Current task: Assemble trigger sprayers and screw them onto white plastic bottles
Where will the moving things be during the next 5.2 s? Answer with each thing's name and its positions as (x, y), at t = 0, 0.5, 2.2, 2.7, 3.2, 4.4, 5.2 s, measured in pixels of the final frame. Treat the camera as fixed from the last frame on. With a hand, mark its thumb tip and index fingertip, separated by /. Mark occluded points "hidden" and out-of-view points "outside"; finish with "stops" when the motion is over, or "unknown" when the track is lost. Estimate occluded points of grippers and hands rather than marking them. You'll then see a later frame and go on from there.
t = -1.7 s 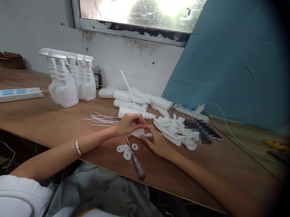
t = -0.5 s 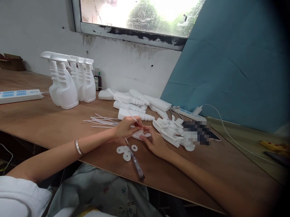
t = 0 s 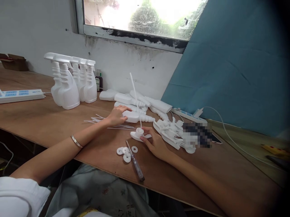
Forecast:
white plastic dip tube: (136, 100) (136, 101) (136, 103) (131, 104) (132, 104) (128, 110) (131, 108)
white trigger sprayer head: (139, 135) (139, 135) (139, 136) (139, 136) (142, 135) (143, 131) (146, 130)
white plastic bottle: (134, 116) (133, 117) hidden (99, 88) (97, 89) (94, 93) (94, 96)
left hand: (127, 117)/(131, 112) (121, 120)/(127, 112) unknown
right hand: (142, 137)/(141, 129) (142, 137)/(140, 129) (142, 139)/(141, 126) (143, 139)/(141, 124) (145, 136)/(143, 123) (147, 135)/(141, 124) (151, 132)/(146, 123)

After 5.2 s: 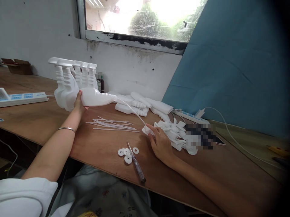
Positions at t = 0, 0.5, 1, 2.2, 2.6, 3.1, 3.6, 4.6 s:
white plastic dip tube: (132, 109) (130, 111) (126, 115) (136, 122) hidden hidden hidden hidden
white trigger sprayer head: (147, 131) (146, 131) (144, 133) (144, 133) (144, 135) (143, 143) stops
white plastic bottle: (95, 98) (95, 98) (96, 98) hidden (122, 111) (122, 112) (123, 111) (123, 110)
left hand: (82, 91)/(82, 94) (84, 92)/(83, 95) (85, 90)/(84, 100) unknown
right hand: (152, 134)/(146, 124) (151, 134)/(144, 125) (149, 135)/(142, 129) (148, 136)/(144, 128) (147, 137)/(147, 128) (146, 141)/(145, 130) (146, 141)/(144, 132) (145, 140)/(144, 132)

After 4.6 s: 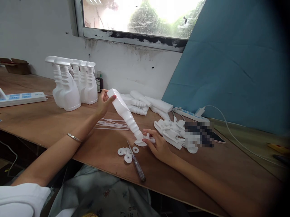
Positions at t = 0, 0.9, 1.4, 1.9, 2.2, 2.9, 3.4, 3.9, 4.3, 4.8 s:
white trigger sprayer head: (143, 141) (143, 140) (146, 141) (151, 136) (152, 136) (154, 134) (152, 136) (154, 134) (157, 134) (157, 140)
left hand: (116, 96)/(110, 95) (113, 91)/(112, 91) (114, 95)/(113, 90) (105, 86)/(106, 95) (110, 91)/(110, 93) (112, 88)/(116, 97) (116, 99)/(118, 96) (116, 95)/(117, 91) (116, 95)/(118, 92) (118, 97)/(118, 95)
right hand: (145, 139)/(143, 131) (146, 138)/(144, 131) (140, 145)/(144, 130) (146, 137)/(148, 126) (147, 136)/(149, 126) (149, 134)/(153, 125) (147, 136)/(151, 125) (148, 134)/(156, 125) (149, 134)/(159, 127) (151, 140)/(159, 135)

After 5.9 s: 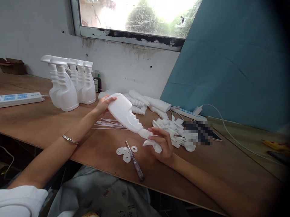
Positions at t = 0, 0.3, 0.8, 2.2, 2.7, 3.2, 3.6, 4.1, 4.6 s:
white trigger sprayer head: (152, 143) (152, 135) (155, 134) (154, 139) (158, 135) (162, 131) (160, 132) (156, 134) (160, 131)
white plastic bottle: (124, 112) (124, 109) (126, 111) (128, 115) (127, 111) (128, 108) (129, 108) (128, 113) (128, 109)
left hand: (117, 98)/(115, 97) (116, 97)/(115, 96) (118, 99)/(116, 98) (120, 104)/(120, 104) (119, 99)/(120, 98) (118, 97)/(120, 96) (118, 99)/(118, 94) (116, 98)/(114, 99) (114, 102)/(119, 96)
right hand: (148, 141)/(149, 138) (148, 135)/(150, 127) (147, 133)/(151, 130) (151, 135)/(150, 133) (148, 133)/(153, 130) (151, 129)/(155, 130) (149, 130)/(153, 128) (150, 133)/(151, 126) (150, 130)/(154, 126)

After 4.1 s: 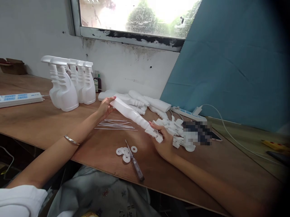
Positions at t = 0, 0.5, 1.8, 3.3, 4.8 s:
white trigger sprayer head: (155, 134) (160, 131) (152, 132) (148, 132) (72, 64)
white plastic bottle: (128, 113) (127, 109) (125, 106) (112, 112) (80, 100)
left hand: (116, 98)/(114, 99) (114, 102)/(119, 96) (108, 104)/(113, 91) (138, 123)/(145, 123) (86, 82)/(79, 76)
right hand: (149, 133)/(151, 126) (150, 130)/(154, 126) (148, 128)/(148, 126) (142, 141)/(139, 135) (143, 134)/(140, 139)

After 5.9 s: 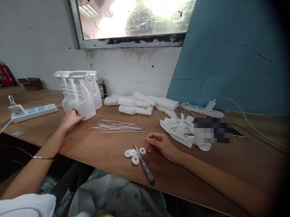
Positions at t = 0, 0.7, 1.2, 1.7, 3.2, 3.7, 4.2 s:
white plastic bottle: (113, 99) (113, 99) (113, 99) (113, 99) hidden (135, 93) (148, 112)
left hand: (85, 116)/(79, 116) (142, 161)/(149, 156) unknown

